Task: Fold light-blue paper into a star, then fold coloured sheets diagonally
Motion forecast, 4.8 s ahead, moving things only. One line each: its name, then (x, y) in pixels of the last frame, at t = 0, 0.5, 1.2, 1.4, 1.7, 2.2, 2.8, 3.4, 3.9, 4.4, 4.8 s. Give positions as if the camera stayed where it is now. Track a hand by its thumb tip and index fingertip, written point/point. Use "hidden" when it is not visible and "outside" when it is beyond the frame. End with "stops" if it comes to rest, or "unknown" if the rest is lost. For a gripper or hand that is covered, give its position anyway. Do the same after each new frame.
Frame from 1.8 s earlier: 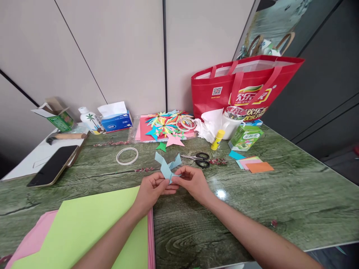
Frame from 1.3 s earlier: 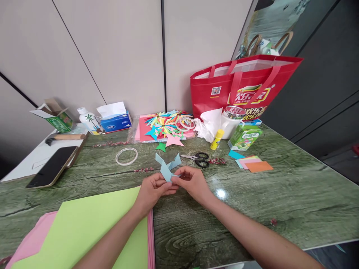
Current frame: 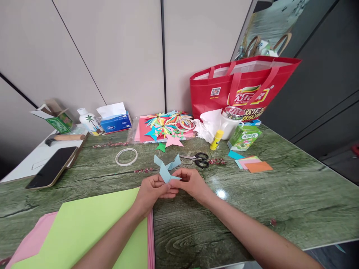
left hand: (175, 184)/(172, 184) (175, 183)/(172, 188) (163, 172)/(164, 179) (158, 169)/(159, 175) (168, 177)/(168, 180) (169, 177)/(167, 183) (169, 180)/(168, 178) (167, 180)/(165, 180) (172, 184)/(169, 180) (172, 182)/(170, 182) (172, 181)/(169, 184)
right hand: (170, 183)/(173, 181) (171, 180)/(175, 169) (176, 173)/(176, 171) (173, 178)/(175, 176) (172, 181)/(176, 178) (171, 182)/(175, 177) (179, 181)/(167, 183) (174, 185)/(167, 183) (169, 184)/(172, 184) stops

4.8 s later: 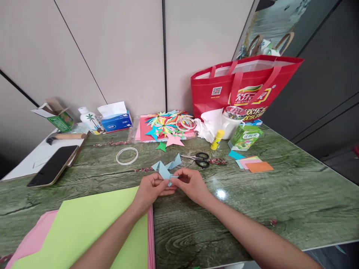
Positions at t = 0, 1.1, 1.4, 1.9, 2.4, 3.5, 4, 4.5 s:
light-blue folded paper piece: (164, 171) (164, 173) (163, 172) (168, 174) (172, 172) (170, 177) (170, 177) (174, 172)
left hand: (173, 180)/(169, 183) (174, 185)/(172, 184) (173, 185)/(172, 183) (179, 188)/(174, 187) (173, 180)/(173, 186) (169, 175)/(167, 181) (169, 175)/(168, 178) (165, 173)/(165, 176)
right hand: (170, 180)/(174, 181) (171, 181)/(173, 179) (175, 177)/(172, 177) (170, 182)/(172, 181) (172, 178)/(175, 180) (176, 172)/(177, 167) (174, 177)/(174, 171) (179, 167)/(180, 167)

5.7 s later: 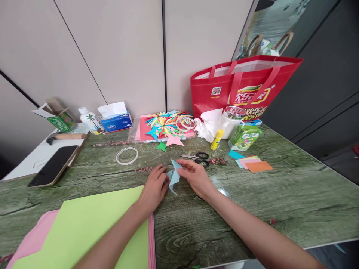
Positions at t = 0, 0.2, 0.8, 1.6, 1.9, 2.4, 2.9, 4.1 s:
light-blue folded paper piece: (175, 176) (175, 176) (174, 174) (176, 177) (183, 167) (177, 178) (173, 168) (172, 180)
light-blue folded paper piece: (169, 176) (169, 179) (166, 175) (168, 182) (164, 170) (169, 176) (167, 176) (167, 180)
left hand: (167, 181)/(170, 183) (167, 182)/(171, 183) (164, 170)/(169, 173) (173, 181)/(174, 183) (163, 172)/(164, 170) (172, 177)/(175, 174) (171, 177)/(172, 172) (171, 181)/(170, 174)
right hand: (178, 170)/(178, 163) (178, 170)/(181, 164) (179, 170)/(179, 165) (172, 180)/(175, 176) (185, 162)/(184, 163) (174, 179)/(172, 178) (174, 175)/(179, 174) (172, 180)/(175, 170)

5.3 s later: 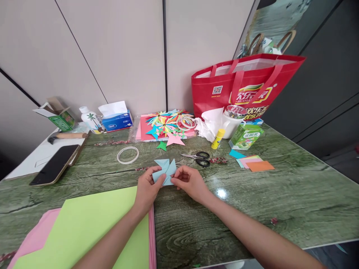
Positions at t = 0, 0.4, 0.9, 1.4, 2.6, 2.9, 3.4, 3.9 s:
light-blue folded paper piece: (169, 172) (169, 172) (169, 175) (176, 171) (179, 178) (177, 178) (176, 180) (175, 174)
light-blue folded paper piece: (161, 171) (160, 171) (163, 177) (167, 170) (171, 182) (171, 181) (171, 180) (167, 175)
left hand: (168, 174)/(163, 171) (167, 175)/(161, 168) (173, 182)/(169, 175) (172, 179)/(173, 176) (170, 178)/(171, 185) (173, 180)/(172, 183) (173, 181)/(172, 184) (168, 176)/(169, 176)
right hand: (170, 181)/(177, 180) (169, 187)/(167, 180) (170, 187)/(168, 186) (173, 178)/(173, 174) (174, 178)/(176, 177) (175, 176)/(172, 175) (177, 175)/(170, 174) (172, 179)/(173, 170)

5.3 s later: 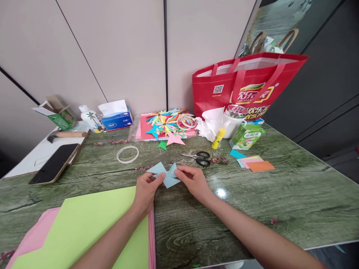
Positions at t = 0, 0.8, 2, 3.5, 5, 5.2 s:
light-blue folded paper piece: (172, 173) (176, 178) (169, 179) stops
light-blue folded paper piece: (164, 175) (168, 179) (164, 177) (165, 178) (166, 183) (166, 183)
left hand: (166, 174)/(165, 174) (170, 177)/(169, 176) (166, 174)/(165, 178) (167, 174)/(167, 177) (168, 175)/(167, 180) (168, 175)/(168, 180)
right hand: (175, 171)/(173, 175) (176, 173)/(181, 177) (170, 181)/(171, 176) (172, 181)/(167, 178) (171, 183)/(171, 185) (171, 184)/(172, 185)

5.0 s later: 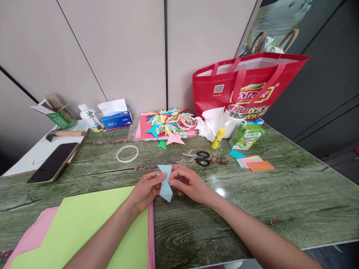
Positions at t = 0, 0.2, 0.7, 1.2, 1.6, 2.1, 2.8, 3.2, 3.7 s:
light-blue folded paper piece: (167, 182) (167, 182) (167, 181) (167, 180) (170, 177) (167, 177) (173, 175) (173, 179) (172, 181)
light-blue folded paper piece: (165, 182) (166, 182) (165, 181) (165, 180) (166, 176) (165, 176) (168, 171) (168, 172) (166, 175)
left hand: (168, 174)/(167, 179) (168, 175)/(168, 180) (168, 176)/(165, 183) (169, 175)/(166, 182) (171, 176)/(169, 177) (170, 176)/(166, 178) (170, 175)/(163, 172) (170, 176)/(169, 172) (171, 177)/(166, 178)
right hand: (170, 183)/(171, 185) (171, 183)/(171, 185) (171, 183)/(171, 184) (170, 183)/(170, 184) (171, 181)/(172, 173) (170, 179)/(167, 178) (172, 176)/(167, 167) (171, 178)/(166, 170) (170, 179)/(164, 174)

